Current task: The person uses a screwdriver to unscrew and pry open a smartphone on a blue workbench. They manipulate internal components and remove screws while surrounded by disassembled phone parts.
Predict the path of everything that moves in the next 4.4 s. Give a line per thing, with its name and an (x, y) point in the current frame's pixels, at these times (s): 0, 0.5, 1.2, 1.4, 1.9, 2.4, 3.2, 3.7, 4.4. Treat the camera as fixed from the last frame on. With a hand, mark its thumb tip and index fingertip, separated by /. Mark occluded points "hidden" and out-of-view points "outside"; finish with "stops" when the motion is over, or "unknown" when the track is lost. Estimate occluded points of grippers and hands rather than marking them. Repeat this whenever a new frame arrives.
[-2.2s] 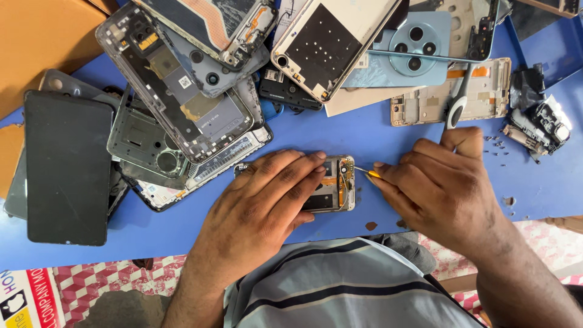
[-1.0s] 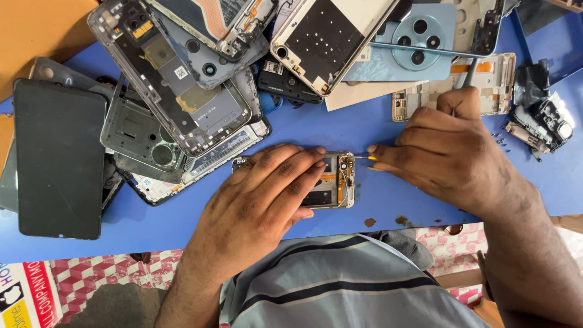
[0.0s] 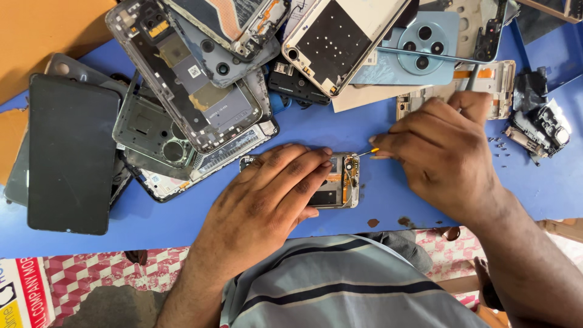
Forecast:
small orange-handled screwdriver: (375, 150) (374, 159) (373, 156) (373, 156) (373, 153) (372, 154) (370, 163) (371, 157) (371, 162)
right hand: (388, 141)/(379, 149) (379, 159)/(381, 164) (384, 152)/(383, 157) (384, 155)/(380, 160) (388, 149)/(379, 151) (381, 151)/(379, 154) (375, 165)/(385, 168) (373, 158)/(381, 161) (376, 159)/(380, 161)

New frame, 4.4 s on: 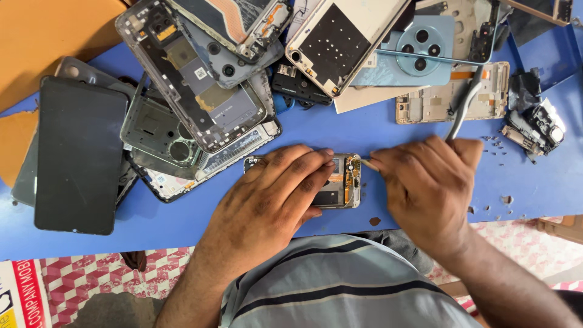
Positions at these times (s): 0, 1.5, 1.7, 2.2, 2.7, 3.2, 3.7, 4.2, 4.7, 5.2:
small orange-handled screwdriver: (372, 161) (370, 163) (377, 154) (376, 159) (376, 158) (372, 158) (403, 150) (395, 130) (393, 125) (393, 130)
right hand: (377, 158)/(381, 159) (379, 157)/(377, 158) (397, 154)/(387, 155) (392, 154)/(385, 158) (391, 150)/(385, 156) (384, 148)/(378, 155) (384, 151)/(379, 160) (378, 143)/(378, 156) (383, 149)/(374, 158) (379, 149)/(372, 158)

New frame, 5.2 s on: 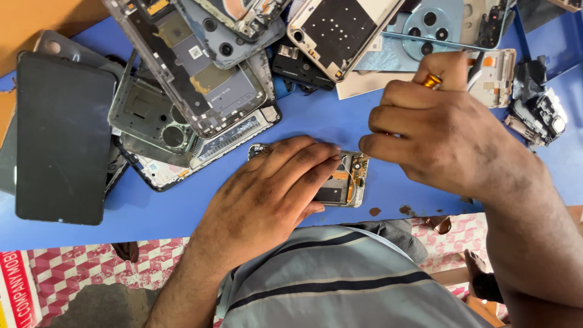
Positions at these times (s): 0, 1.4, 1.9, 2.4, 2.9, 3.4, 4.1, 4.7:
small orange-handled screwdriver: (401, 118) (395, 108) (387, 105) (390, 106) (392, 106) (396, 142) (383, 176) (377, 181)
right hand: (384, 138)/(377, 148) (365, 142)/(380, 146) (352, 150)/(378, 146) (358, 124)/(345, 105) (360, 129)/(342, 113) (396, 161)/(378, 144) (395, 185)/(395, 177) (398, 200)/(388, 181)

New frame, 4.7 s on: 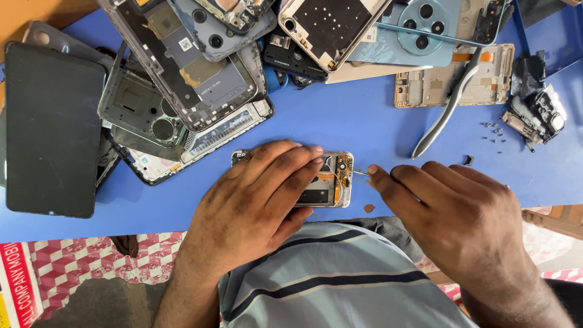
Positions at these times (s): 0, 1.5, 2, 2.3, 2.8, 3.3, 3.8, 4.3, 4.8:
small orange-handled screwdriver: (368, 175) (368, 178) (370, 175) (363, 178) (364, 178) (366, 176) (361, 181) (358, 178) (356, 176)
right hand: (389, 194)/(379, 175) (366, 188)/(373, 181) (365, 182)/(378, 176) (362, 190)/(371, 186) (363, 188)/(374, 185) (366, 185)/(377, 184) (365, 194)/(369, 186) (365, 194)/(364, 177) (362, 193)/(364, 177)

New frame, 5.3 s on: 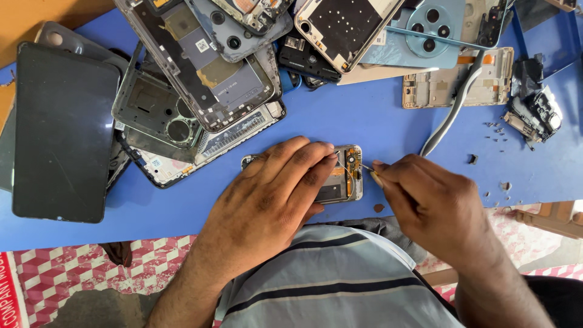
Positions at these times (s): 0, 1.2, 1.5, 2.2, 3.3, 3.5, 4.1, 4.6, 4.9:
small orange-handled screwdriver: (374, 171) (373, 173) (370, 176) (372, 167) (373, 169) (374, 173) (366, 173) (369, 167) (388, 172)
right hand: (380, 178)/(385, 176) (377, 181)/(387, 184) (370, 182)/(378, 177) (377, 174)/(385, 175) (378, 177)/(385, 175) (377, 182)/(385, 180) (371, 182)/(373, 175) (376, 175)/(383, 173) (380, 175)/(382, 165)

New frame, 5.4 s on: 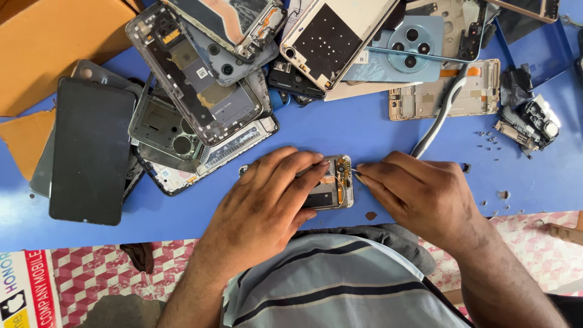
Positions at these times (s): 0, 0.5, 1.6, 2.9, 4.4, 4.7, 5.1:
small orange-handled screwdriver: (361, 173) (359, 173) (362, 175) (390, 163) (371, 162) (364, 166) (364, 165)
opened white smartphone with orange flex cables: (297, 186) (299, 184) (305, 188) (302, 184) (304, 175) stops
grey and white toothbrush: (462, 75) (464, 78) (452, 84) stops
left hand: (312, 219)/(321, 167) (314, 219)/(322, 163) (345, 194)/(342, 167) (341, 177)/(340, 173) (346, 172)/(340, 170) stops
right hand: (365, 184)/(367, 174) (367, 185)/(363, 172) (368, 184)/(368, 175) (377, 175)/(372, 172) (372, 172)/(374, 161) (372, 175)/(372, 161) (367, 174)/(373, 161)

